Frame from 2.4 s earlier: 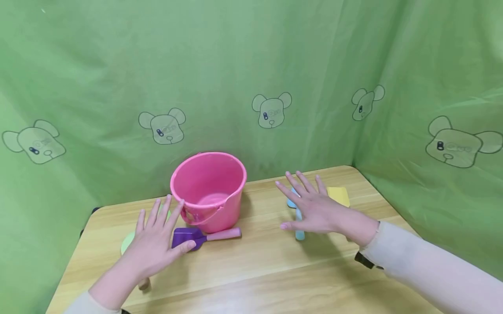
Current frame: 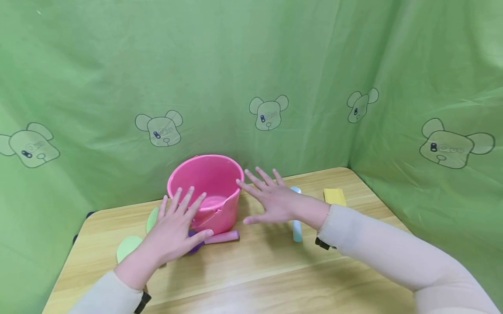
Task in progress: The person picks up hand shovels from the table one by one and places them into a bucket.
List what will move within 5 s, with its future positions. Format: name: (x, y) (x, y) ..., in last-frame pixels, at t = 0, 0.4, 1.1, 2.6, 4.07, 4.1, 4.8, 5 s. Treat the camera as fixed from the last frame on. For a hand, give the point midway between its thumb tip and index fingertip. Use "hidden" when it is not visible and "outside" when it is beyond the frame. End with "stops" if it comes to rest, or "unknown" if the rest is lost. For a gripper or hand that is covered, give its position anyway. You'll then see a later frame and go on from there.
pink plastic bucket: (207, 194) (207, 194) (207, 194) (207, 194) (224, 196) (224, 196) (228, 198) (227, 199)
left hand: (222, 211) (225, 208) (227, 212) (221, 212) (235, 214) (235, 214) (237, 217) (238, 219)
right hand: (252, 199) (250, 199) (244, 194) (237, 204) (253, 208) (253, 208) (255, 211) (256, 213)

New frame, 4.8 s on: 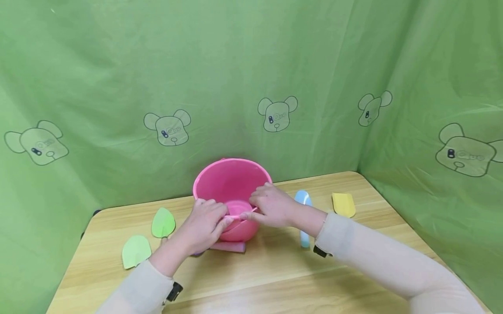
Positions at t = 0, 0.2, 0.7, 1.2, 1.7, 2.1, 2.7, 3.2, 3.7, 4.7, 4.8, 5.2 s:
pink plastic bucket: (233, 200) (233, 201) (236, 204) (237, 207) (238, 211) (238, 214) stops
left hand: (242, 220) (243, 221) (245, 225) (246, 230) unknown
right hand: (261, 214) (262, 216) (264, 220) (265, 224) (266, 229) (267, 232) stops

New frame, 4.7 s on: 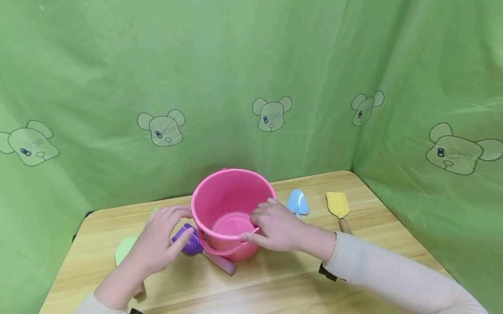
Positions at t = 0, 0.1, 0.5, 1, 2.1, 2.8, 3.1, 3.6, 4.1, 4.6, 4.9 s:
left hand: (206, 221) (200, 222) (186, 228) (175, 241) (160, 265) (157, 278) (154, 284) (158, 284) (161, 285) stops

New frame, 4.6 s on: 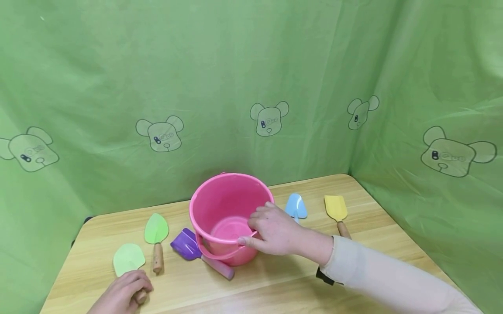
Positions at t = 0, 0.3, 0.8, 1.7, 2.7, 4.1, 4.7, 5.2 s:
pale green shovel with wooden handle: (134, 272) (134, 272) (135, 272) (134, 269) (130, 265) (137, 264) (142, 267) (148, 262)
left hand: (161, 290) (163, 291) (165, 288) (163, 275) (161, 260) (159, 251) (159, 248) (163, 241)

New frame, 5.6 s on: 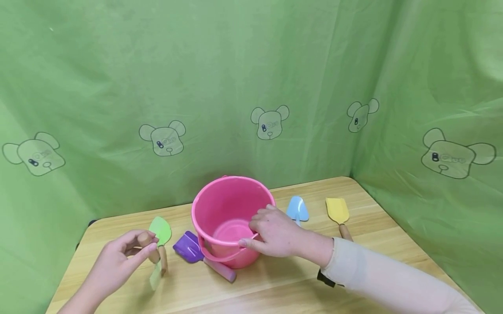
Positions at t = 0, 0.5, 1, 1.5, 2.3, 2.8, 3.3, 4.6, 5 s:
pale green shovel with wooden handle: (156, 260) (160, 253) (163, 247) (166, 238) (163, 222) (166, 214) (167, 206) (177, 195) (185, 193)
left hand: (170, 241) (175, 234) (176, 226) (179, 217) (176, 200) (176, 191) (176, 183) (179, 174) (187, 175)

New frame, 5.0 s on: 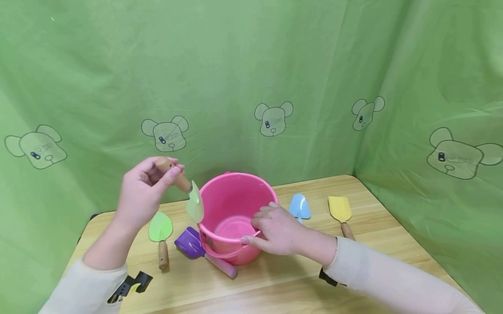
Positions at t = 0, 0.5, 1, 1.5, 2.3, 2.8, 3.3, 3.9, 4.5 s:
pale green shovel with wooden handle: (189, 189) (197, 194) (206, 203) (215, 211) (228, 218) (232, 218) (238, 220) (247, 221) (248, 227)
left hand: (191, 171) (201, 177) (212, 186) (222, 194) (238, 199) (245, 198) (253, 200) (259, 203) (260, 209)

